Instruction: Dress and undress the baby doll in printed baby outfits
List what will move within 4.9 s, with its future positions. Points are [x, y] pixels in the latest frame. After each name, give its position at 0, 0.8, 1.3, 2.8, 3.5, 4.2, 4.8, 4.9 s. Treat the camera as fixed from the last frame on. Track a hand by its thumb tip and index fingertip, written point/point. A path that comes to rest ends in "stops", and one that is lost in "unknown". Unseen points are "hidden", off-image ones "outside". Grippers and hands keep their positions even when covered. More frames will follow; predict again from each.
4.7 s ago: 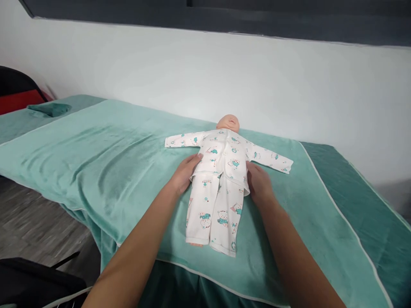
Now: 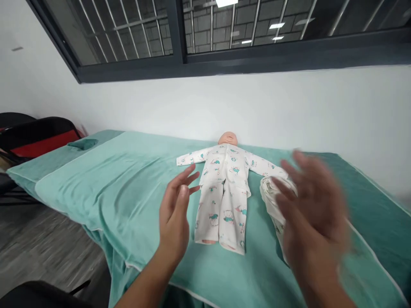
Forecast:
printed baby shirt: [226, 165] [228, 173] [228, 173] [229, 174] [228, 170] stops
left hand: [185, 188]/[190, 173] [227, 147]/[232, 144] [225, 147]/[233, 145] [225, 149]/[233, 148] [223, 156]/[228, 154] stops
right hand: [266, 185]/[285, 159] [233, 148]/[229, 144] [233, 147]/[229, 144] [234, 149]/[232, 145] [232, 158]/[231, 151] [234, 158]/[227, 156] stops

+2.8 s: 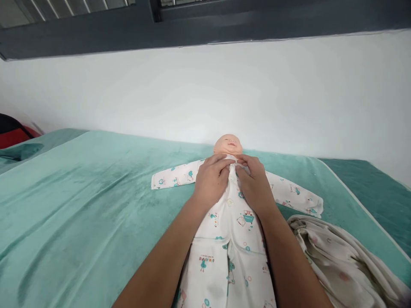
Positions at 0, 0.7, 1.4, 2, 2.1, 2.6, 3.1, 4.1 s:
left hand: [225, 166]/[237, 163] [223, 181]/[231, 175] [219, 179]/[232, 176] [218, 179]/[232, 177] [218, 179]/[232, 177] [225, 183]/[233, 183] [228, 186]/[233, 195] [225, 198]/[228, 202]
right hand: [239, 165]/[235, 158] [239, 186]/[235, 172] [242, 185]/[230, 182] [241, 185]/[232, 179] [241, 185]/[234, 180] [237, 187]/[236, 181] [247, 182]/[248, 180] [229, 190]/[228, 205]

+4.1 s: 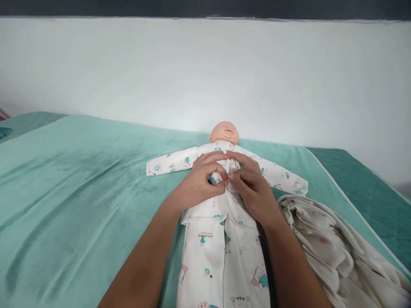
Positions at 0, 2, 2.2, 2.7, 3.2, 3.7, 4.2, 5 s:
baby doll: [224, 197] [224, 197] [224, 197] [224, 197] [224, 197] [224, 197] [224, 197] [216, 183]
printed baby shirt: [227, 188] [202, 187] [201, 187] [200, 188] [192, 183] [182, 178] [184, 195] [183, 191]
left hand: [224, 181]/[227, 184] [204, 160]/[201, 156] [201, 160]/[201, 153] [210, 160]/[203, 153] [183, 163]/[180, 162] [160, 168]/[167, 156] [195, 157]/[203, 149] [182, 154]/[190, 149]

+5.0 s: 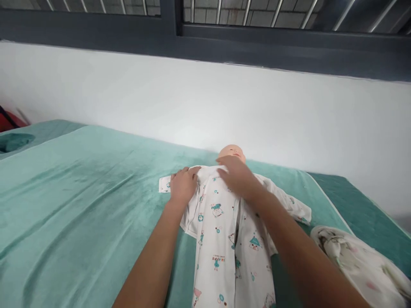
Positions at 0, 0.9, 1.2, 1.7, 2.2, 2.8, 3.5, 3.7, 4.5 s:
baby doll: [230, 210] [231, 213] [245, 216] [240, 216] [237, 215] [240, 212] [232, 209] [229, 209] [216, 202]
printed baby shirt: [191, 210] [191, 214] [200, 209] [198, 212] [195, 210] [275, 226] [279, 227] [278, 225] [268, 219]
left hand: [192, 174]/[199, 168] [188, 173]/[194, 170] [184, 178]/[193, 172] [188, 179]/[191, 175] [183, 178]/[187, 176] [207, 184]/[215, 169] [267, 196]/[267, 192] [264, 193]/[263, 188] [248, 179]/[251, 176]
right hand: [222, 170]/[218, 164] [199, 180]/[196, 175] [214, 173]/[212, 172] [206, 176]/[202, 175] [247, 174]/[239, 169] [272, 189]/[268, 181] [274, 187]/[269, 182] [276, 188]/[270, 181] [278, 192]/[270, 185]

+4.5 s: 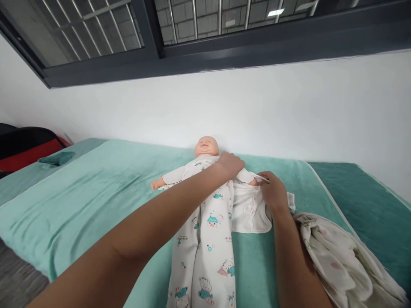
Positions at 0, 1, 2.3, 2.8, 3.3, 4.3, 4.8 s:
printed baby pants: [204, 244] [204, 244] [197, 266] [192, 278] [188, 282] [184, 287] outside
left hand: [232, 172]/[237, 169] [227, 172]/[227, 167] [189, 194]/[183, 201] [186, 212]/[177, 215] [183, 217]/[180, 212] [183, 249]/[169, 248] outside/[183, 259]
right hand: [264, 182]/[257, 176] [267, 175]/[268, 169] [221, 193]/[234, 203] [223, 217]/[235, 231] [209, 254]/[223, 239] [212, 269]/[224, 278] outside/[207, 269]

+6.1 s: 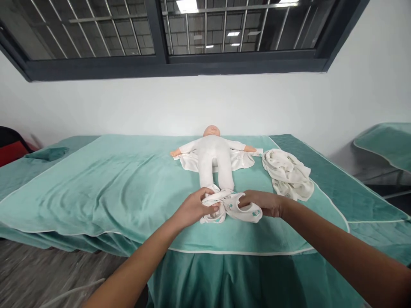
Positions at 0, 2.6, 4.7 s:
baby doll: [214, 155] [214, 155] [154, 145]
printed baby pants: [228, 206] [180, 154] [180, 181]
left hand: [218, 207]/[217, 198] [186, 111]/[183, 96] [145, 139]/[142, 143]
right hand: [236, 208]/[240, 210] [170, 56]/[174, 76] unknown

